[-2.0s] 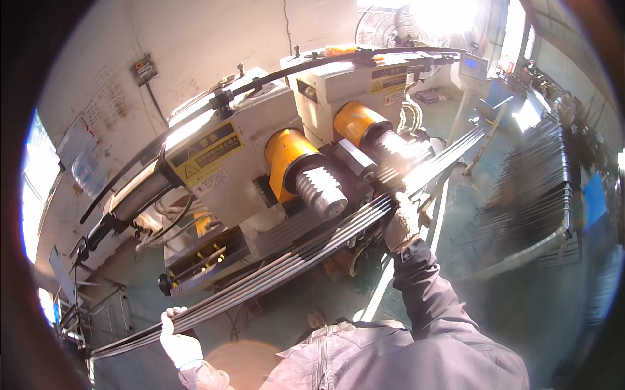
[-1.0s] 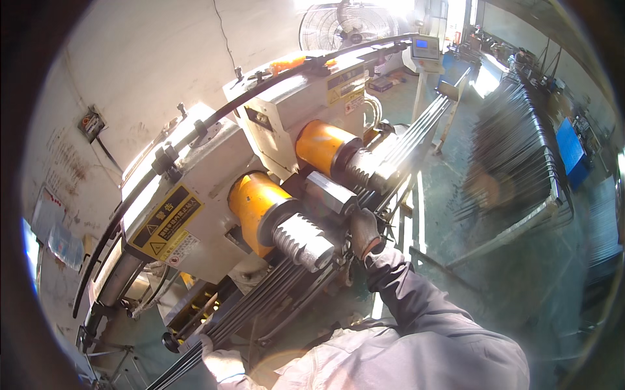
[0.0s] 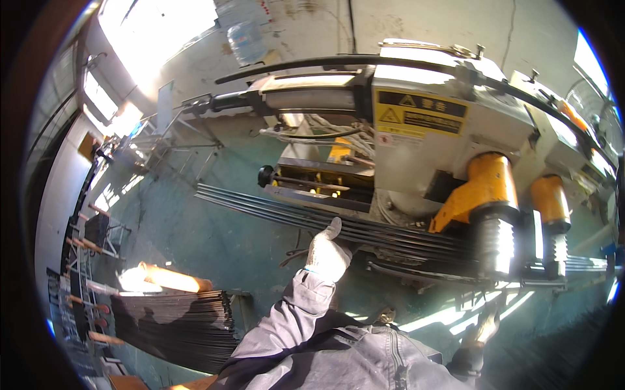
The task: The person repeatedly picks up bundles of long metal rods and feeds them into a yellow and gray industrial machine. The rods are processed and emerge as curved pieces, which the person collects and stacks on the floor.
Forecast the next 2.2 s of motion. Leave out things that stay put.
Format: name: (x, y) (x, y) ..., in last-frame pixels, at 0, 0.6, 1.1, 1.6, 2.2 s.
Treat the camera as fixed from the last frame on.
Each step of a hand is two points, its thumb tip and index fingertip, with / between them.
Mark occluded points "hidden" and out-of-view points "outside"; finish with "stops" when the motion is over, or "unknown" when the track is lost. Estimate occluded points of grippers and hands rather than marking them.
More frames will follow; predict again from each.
bundle of long metal rods: (459, 252) (409, 242) (406, 242) (451, 268) (451, 268)
left hand: (329, 217)/(338, 220) (202, 189)/(205, 184) (196, 187)/(205, 183) (243, 234)/(259, 233) (319, 249)/(319, 246)
right hand: (495, 305)/(488, 303) (419, 354)/(420, 358) (413, 355)/(414, 358) (416, 304)/(416, 300) (319, 313)/(315, 289)

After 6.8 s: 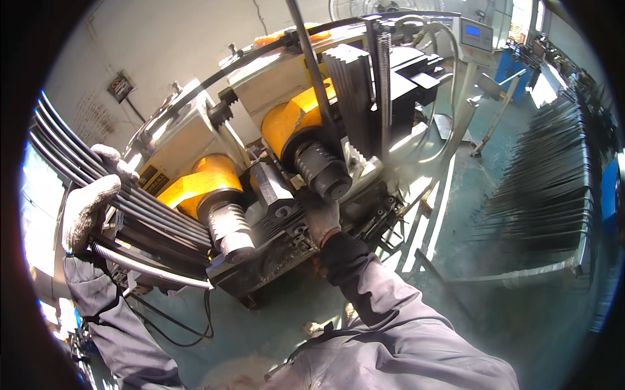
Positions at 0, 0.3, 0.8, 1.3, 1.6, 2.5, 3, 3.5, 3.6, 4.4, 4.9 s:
bundle of long metal rods: (288, 226) (285, 227) (287, 224) (472, 314) (562, 289) (587, 180) hidden hidden hidden hidden hidden
left hand: (115, 184)/(115, 156) (114, 183)/(114, 157) (117, 180)/(118, 157) (218, 337)/(223, 326) (378, 359)/(390, 358) (432, 352)/(431, 348) outside unknown
right hand: (300, 198)/(298, 193) (300, 194)/(301, 187) (291, 198)/(296, 189) (482, 292)/(480, 291) (577, 287)/(577, 287) (594, 196)/(593, 193) (462, 318)/(461, 314) (330, 367)/(326, 359) (302, 389)/(298, 381) outside outside

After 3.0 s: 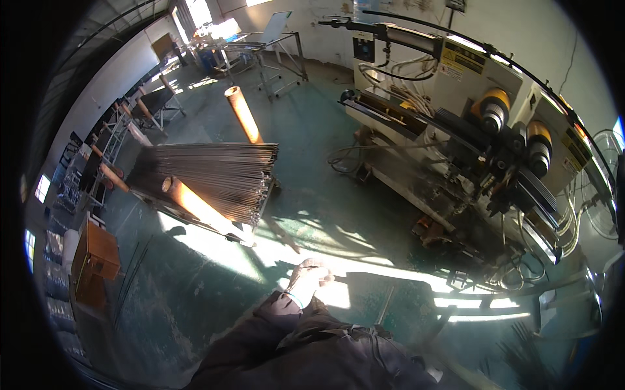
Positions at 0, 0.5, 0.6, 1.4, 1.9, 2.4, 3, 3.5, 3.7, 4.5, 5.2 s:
bundle of long metal rods: hidden hidden hidden (237, 185) (234, 184) (228, 173) (247, 211) (271, 208) (318, 202) (484, 201) (484, 190)
left hand: (323, 269)/(323, 263) (173, 178)/(170, 172) (176, 181)/(170, 176) (182, 194)/(172, 188) (182, 193)/(172, 187) (180, 187)/(172, 182) (221, 176)/(225, 177) (242, 144)/(243, 143) (268, 101)/(271, 102) (352, 76)/(360, 77) (392, 95)/(395, 100)
right hand: (433, 351)/(433, 351) (380, 238)/(387, 232) (346, 220)/(353, 214) (263, 170)/(265, 166) (262, 171)/(266, 167) (257, 159)/(263, 158) (339, 209)/(352, 208) (420, 239)/(423, 235) (481, 259)/(492, 254) (500, 183)/(505, 183) (515, 174)/(511, 170)

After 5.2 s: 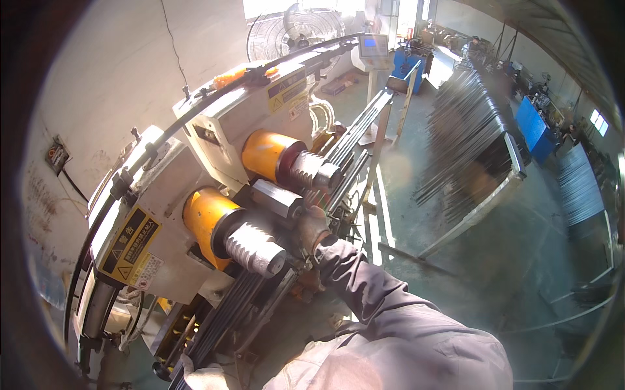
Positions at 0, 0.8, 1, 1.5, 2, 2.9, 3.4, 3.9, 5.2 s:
bundle of long metal rods: (283, 232) (281, 244) (280, 245) (283, 276) (256, 285) (285, 269) (307, 305) (307, 305) (274, 237)
left hand: (182, 355)/(189, 353) (178, 371)/(185, 369) (178, 375)/(184, 373) (193, 359)/(197, 349) outside outside (237, 380)/(242, 371) (221, 367)/(222, 360) (88, 350)/(93, 337)
right hand: (299, 205)/(294, 209) (296, 223)/(294, 225) (293, 221)/(291, 221) (324, 223)/(318, 221) (362, 268)/(362, 263) (334, 305)/(341, 308) (355, 272)/(362, 274) (341, 267)/(345, 268) (296, 206)/(292, 204)

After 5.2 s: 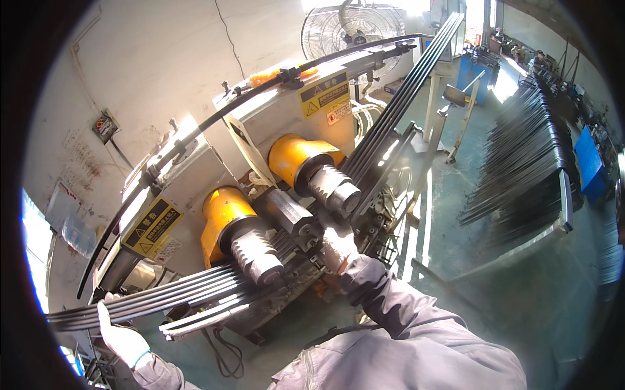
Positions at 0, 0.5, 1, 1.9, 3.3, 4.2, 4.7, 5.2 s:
bundle of long metal rods: (298, 239) (303, 241) (305, 240) (305, 240) (303, 241) (323, 243) (539, 272) (574, 190)
left hand: (97, 303)/(104, 294) (93, 207)/(86, 194) (136, 177)/(145, 154) (134, 171)/(140, 157) (145, 205)/(140, 183) (123, 226)/(117, 205) (330, 355)/(331, 339) (475, 300)/(475, 297)
right hand: (317, 217)/(315, 213) (315, 215)/(309, 203) (316, 212)/(308, 200) (314, 212)/(309, 205) (314, 222)/(310, 215) (322, 228)/(318, 219) (533, 252)/(534, 249) (568, 185)/(570, 173)

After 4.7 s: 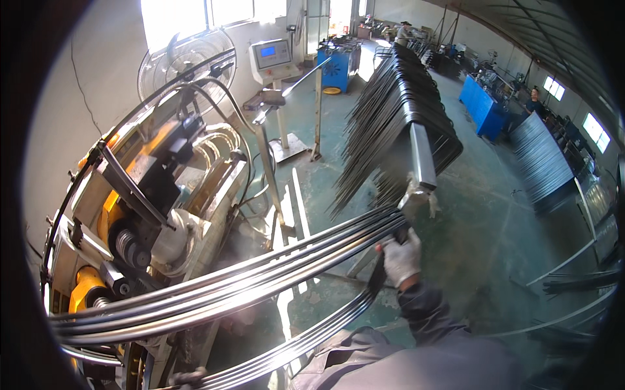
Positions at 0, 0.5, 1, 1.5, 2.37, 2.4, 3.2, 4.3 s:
bundle of long metal rods: (389, 258) (439, 137) (414, 102) hidden hidden hidden hidden hidden
left hand: (185, 388)/(181, 375) (331, 305)/(332, 301) (352, 308)/(346, 305) outside unknown
right hand: (382, 233)/(383, 229) (430, 136)/(428, 123) (409, 126)/(405, 112) (359, 305)/(353, 299) outside outside outside outside

